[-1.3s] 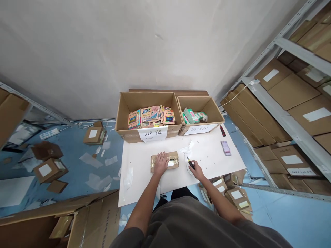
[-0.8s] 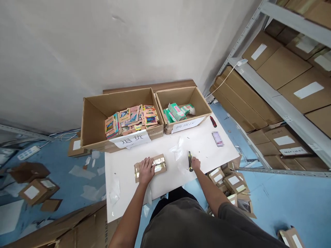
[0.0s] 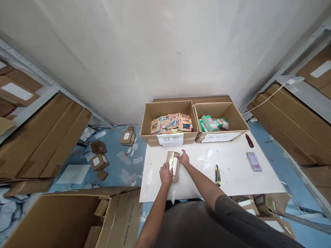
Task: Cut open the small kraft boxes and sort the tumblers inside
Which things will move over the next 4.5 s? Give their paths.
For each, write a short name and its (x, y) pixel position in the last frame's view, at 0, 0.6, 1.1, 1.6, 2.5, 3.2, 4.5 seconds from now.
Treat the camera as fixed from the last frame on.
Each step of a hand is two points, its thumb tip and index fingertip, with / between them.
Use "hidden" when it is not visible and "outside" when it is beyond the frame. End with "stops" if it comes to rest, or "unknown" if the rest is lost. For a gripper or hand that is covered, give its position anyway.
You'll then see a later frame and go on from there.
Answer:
small taped kraft box: (172, 165) (169, 166) (172, 165) (172, 165) (164, 162) (162, 162) (159, 163)
green and white tumbler carton: hidden (172, 165) (172, 165) (169, 163) (164, 160) (162, 161) (189, 167)
left hand: (171, 167)/(169, 161) (159, 168)/(160, 160) (168, 178)/(167, 164) (168, 181)/(168, 178) (160, 178)/(162, 177) (158, 178)/(159, 175) (188, 168)/(187, 164)
right hand: (177, 155)/(182, 150) (176, 167)/(179, 160) (180, 168)/(182, 171) unknown

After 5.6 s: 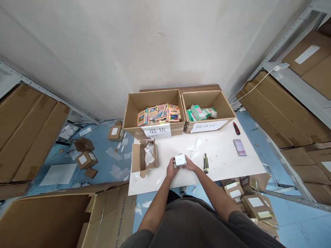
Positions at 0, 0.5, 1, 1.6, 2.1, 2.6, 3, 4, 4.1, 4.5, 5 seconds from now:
green and white tumbler carton: (180, 161) (182, 162) (181, 161) (182, 161) (181, 161) (181, 163) (182, 164) (185, 169) stops
mint green tumbler: hidden hidden hidden hidden hidden (180, 162) (181, 163) (191, 144) (189, 143) (195, 141) (200, 140)
small square cardboard insert: hidden hidden (170, 157) (175, 151) stops
left hand: (179, 167)/(175, 158) (183, 166)/(181, 156) (166, 157)/(167, 154) (179, 162)/(177, 154) (180, 168)/(177, 154) (180, 169)/(178, 155) (181, 168)/(180, 156) (190, 159)/(178, 140) (192, 155)/(181, 138) (198, 158)/(183, 135) (202, 162)/(189, 136)
right hand: (182, 167)/(180, 155) (183, 167)/(181, 157) (181, 167)/(183, 159) (180, 166)/(183, 158) (180, 166)/(183, 153) (189, 163)/(186, 160) (183, 168)/(180, 158) (195, 138)/(195, 128) (195, 135)/(195, 124) (198, 142)/(199, 116) (202, 149)/(200, 118)

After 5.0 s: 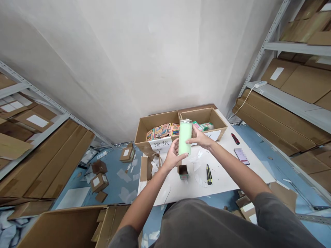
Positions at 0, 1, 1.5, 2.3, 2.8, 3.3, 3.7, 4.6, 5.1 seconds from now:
mint green tumbler: (185, 138) (185, 134) (185, 134) (184, 136) (180, 148) (179, 159) (181, 165) hidden hidden
left hand: (188, 153)/(180, 137) (190, 152)/(179, 137) (188, 151)/(180, 136) (187, 153)/(177, 133) (180, 141)/(174, 132) (180, 157)/(176, 150) (183, 168)/(180, 159) (184, 174)/(181, 167) unknown
right hand: (185, 142)/(185, 124) (188, 139)/(187, 117) (184, 141)/(186, 119) (186, 142)/(187, 121) (181, 154)/(183, 136) (186, 170)/(187, 161) (187, 167)/(190, 169) (184, 174)/(185, 171) (184, 172)/(184, 171)

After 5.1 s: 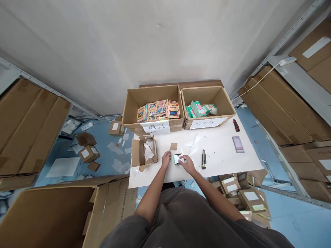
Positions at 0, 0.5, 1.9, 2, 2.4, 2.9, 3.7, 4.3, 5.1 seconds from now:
green and white tumbler carton: (178, 159) (179, 156) (179, 160) (179, 160) (179, 160) (180, 159) (178, 159) (169, 135) (201, 109)
right hand: (180, 160)/(180, 158) (180, 161)/(180, 157) (182, 158)/(183, 155) (182, 159)/(182, 152) (181, 160)/(179, 153) (181, 160)/(180, 152) (180, 164)/(178, 154) (170, 146)/(167, 132) (205, 113)/(209, 100)

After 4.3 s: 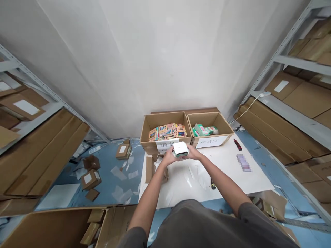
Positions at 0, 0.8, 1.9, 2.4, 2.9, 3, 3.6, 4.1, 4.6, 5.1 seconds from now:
small taped kraft box: (156, 169) (156, 169) (156, 169) (158, 169) (163, 170) (163, 171) (171, 156) (270, 176) outside hidden
green and white tumbler carton: (180, 149) (203, 130) (199, 130) stops
left hand: (181, 158)/(179, 146) (210, 129)/(203, 119) (179, 142)/(175, 138) (155, 181)/(155, 175) (157, 189)/(160, 186) (157, 189)/(159, 186) (165, 176)/(167, 174) (259, 196)/(259, 194) outside outside
right hand: (183, 158)/(180, 145) (210, 129)/(211, 120) (200, 130)/(200, 124) (155, 165)/(154, 162) (170, 184)/(168, 182) (170, 183)/(168, 183) (181, 172)/(178, 172) (285, 209)/(281, 206) outside outside

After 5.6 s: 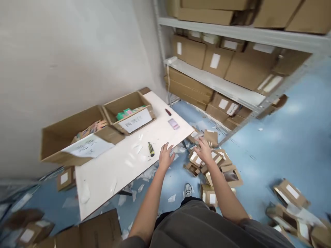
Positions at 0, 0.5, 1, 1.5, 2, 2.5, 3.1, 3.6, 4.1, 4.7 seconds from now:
left hand: (173, 153)/(173, 145) (73, 228)/(65, 222) outside outside outside outside outside outside outside outside
right hand: (195, 147)/(194, 140) (92, 195)/(86, 189) outside outside outside outside/(91, 245) (107, 246)/outside outside outside outside

